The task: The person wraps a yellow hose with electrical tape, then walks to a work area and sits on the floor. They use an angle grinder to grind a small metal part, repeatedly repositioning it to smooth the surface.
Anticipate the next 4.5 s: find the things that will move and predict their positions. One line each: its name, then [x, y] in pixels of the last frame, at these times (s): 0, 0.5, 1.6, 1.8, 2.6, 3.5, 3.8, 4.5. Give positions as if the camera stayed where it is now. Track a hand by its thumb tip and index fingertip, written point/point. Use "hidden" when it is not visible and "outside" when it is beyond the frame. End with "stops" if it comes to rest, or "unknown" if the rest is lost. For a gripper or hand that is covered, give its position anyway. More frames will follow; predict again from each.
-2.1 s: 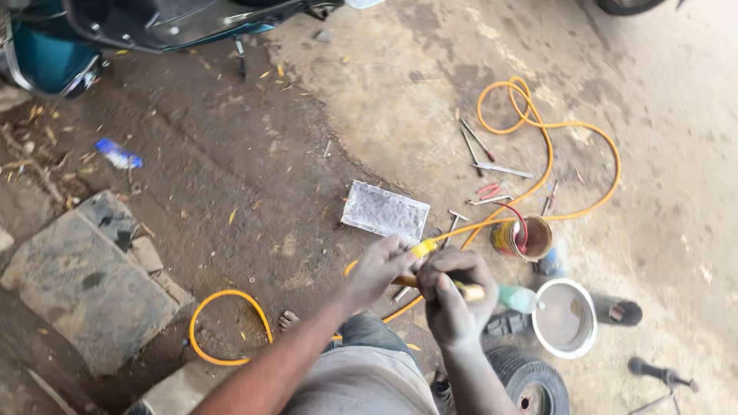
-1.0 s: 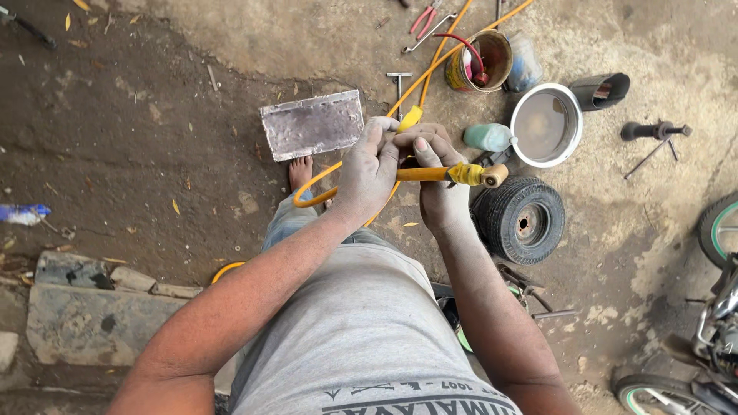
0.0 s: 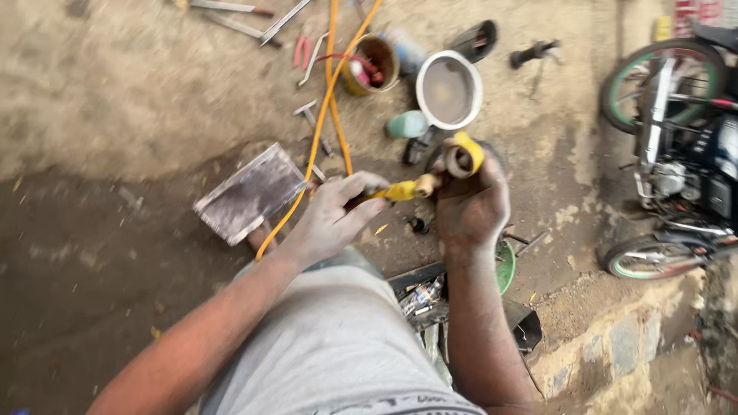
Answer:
yellow air hose: [381, 194] [387, 205] [373, 223] [367, 225] [387, 215] [304, 227] [296, 229] [266, 232]
yellow electrical tape roll: [465, 154] [415, 191] [394, 189] [396, 195] [427, 208] [400, 200] [403, 198] [389, 197]
left hand: [384, 205]/[387, 192] [399, 215]/[400, 216] [384, 205]/[384, 209] [380, 201]/[383, 210] [387, 230]/[396, 219] [402, 230]/[387, 215] [396, 229]/[376, 216] [367, 197]/[358, 183]
right hand: [493, 162]/[469, 145] [439, 195]/[429, 211] [400, 161]/[395, 179] [402, 170]/[399, 174] [409, 182]/[403, 176] [388, 191]/[373, 175] [386, 186]/[406, 174] [378, 212]/[392, 202]

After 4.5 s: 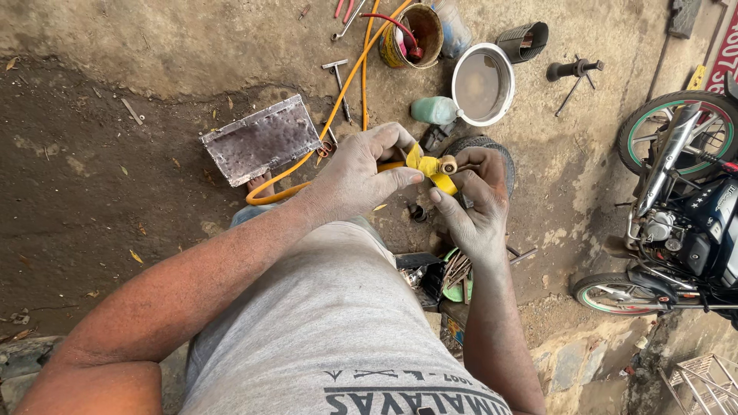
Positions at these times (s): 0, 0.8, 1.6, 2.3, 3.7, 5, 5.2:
yellow air hose: [302, 189] [293, 169] [274, 164] [268, 161] [411, 182] [406, 182] [400, 157]
yellow electrical tape roll: [444, 183] [421, 163] [424, 162] [412, 141] [441, 160] [438, 165] [443, 174]
left hand: [424, 178]/[417, 159] [411, 150]/[392, 138] [399, 159]/[387, 153] [406, 127]/[381, 121] [409, 202]/[403, 185] [420, 197]/[408, 179] [414, 170]/[405, 157]
right hand: [428, 196]/[444, 189] [448, 191]/[408, 168] [461, 186]/[417, 142] [398, 168]/[403, 144] [463, 157]/[436, 145] [399, 169]/[439, 151] [411, 170]/[434, 154]

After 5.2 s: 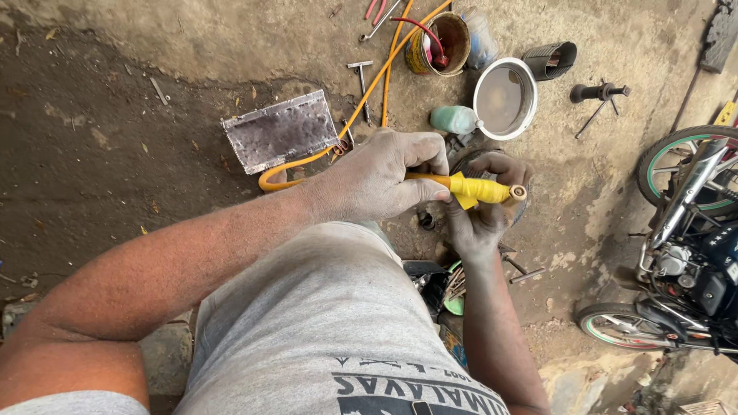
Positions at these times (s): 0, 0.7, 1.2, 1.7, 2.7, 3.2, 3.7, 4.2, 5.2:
yellow air hose: [429, 180] [306, 174] [270, 151] [413, 106] [357, 196] [423, 196] [345, 198] [366, 111] [285, 279]
yellow electrical tape roll: [466, 198] [457, 175] [447, 163] [452, 166] [464, 147] [475, 146] [645, 27] hidden hidden
left hand: [441, 194]/[434, 180] [415, 180]/[424, 166] [415, 115]/[419, 88] [408, 123]/[418, 93] [467, 147]/[454, 142] [460, 116]/[448, 125] [390, 178]/[397, 161] [410, 143]/[381, 159] [308, 213]/[295, 214]
right hand: [437, 191]/[459, 178] [467, 202]/[451, 155] [484, 223]/[432, 165] [506, 224]/[456, 176] [465, 151]/[458, 148] [475, 158]/[491, 167] outside [363, 192]/[357, 168] outside

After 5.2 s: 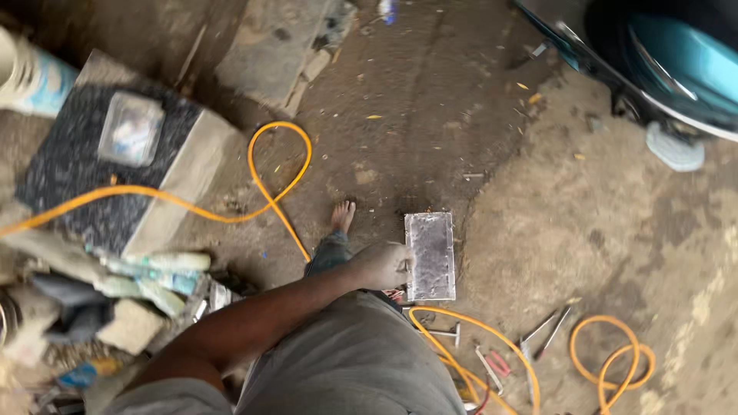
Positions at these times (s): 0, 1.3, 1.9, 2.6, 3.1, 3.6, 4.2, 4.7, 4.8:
right hand: [587, 377]/[573, 378] [330, 180]/[340, 179] [146, 104]/[154, 98] [331, 64]/[338, 74] outside outside outside outside outside

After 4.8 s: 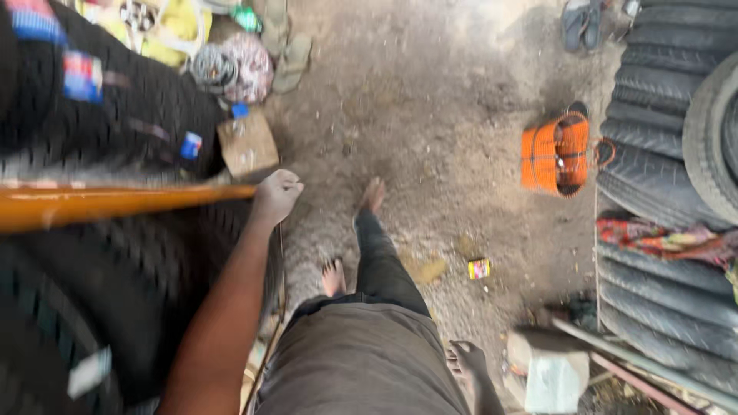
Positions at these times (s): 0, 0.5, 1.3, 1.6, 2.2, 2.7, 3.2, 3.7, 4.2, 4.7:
left hand: [303, 183]/[297, 182] [266, 147]/[258, 153] outside outside outside outside outside outside outside outside
right hand: [445, 333]/[444, 334] [501, 101]/[502, 98] outside outside outside outside outside outside outside outside

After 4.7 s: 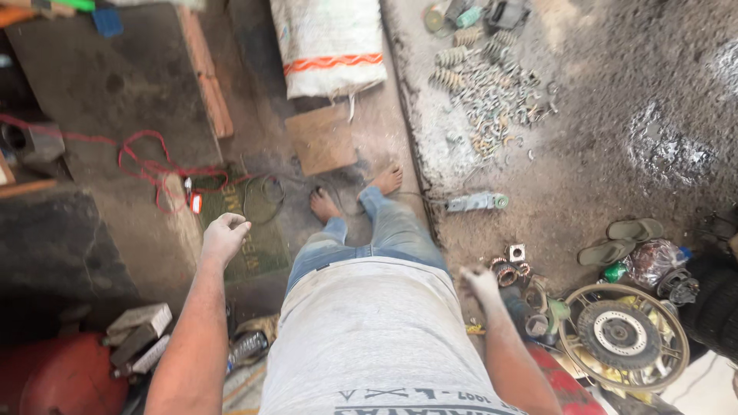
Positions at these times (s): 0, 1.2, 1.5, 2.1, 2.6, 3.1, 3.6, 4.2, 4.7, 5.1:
angle grinder: [476, 203] [476, 203] [476, 203] [476, 203] [476, 203] [476, 203] [479, 206] [483, 210] [469, 228] [453, 209]
left hand: [249, 225]/[245, 224] [461, 153]/[459, 149] [416, 173]/[413, 172] [387, 186]/[386, 183] [397, 188]/[404, 184] [424, 179]/[426, 180] [420, 175]/[421, 178] [434, 193]/[441, 193] [422, 211]/[442, 218] [417, 193]/[418, 204]

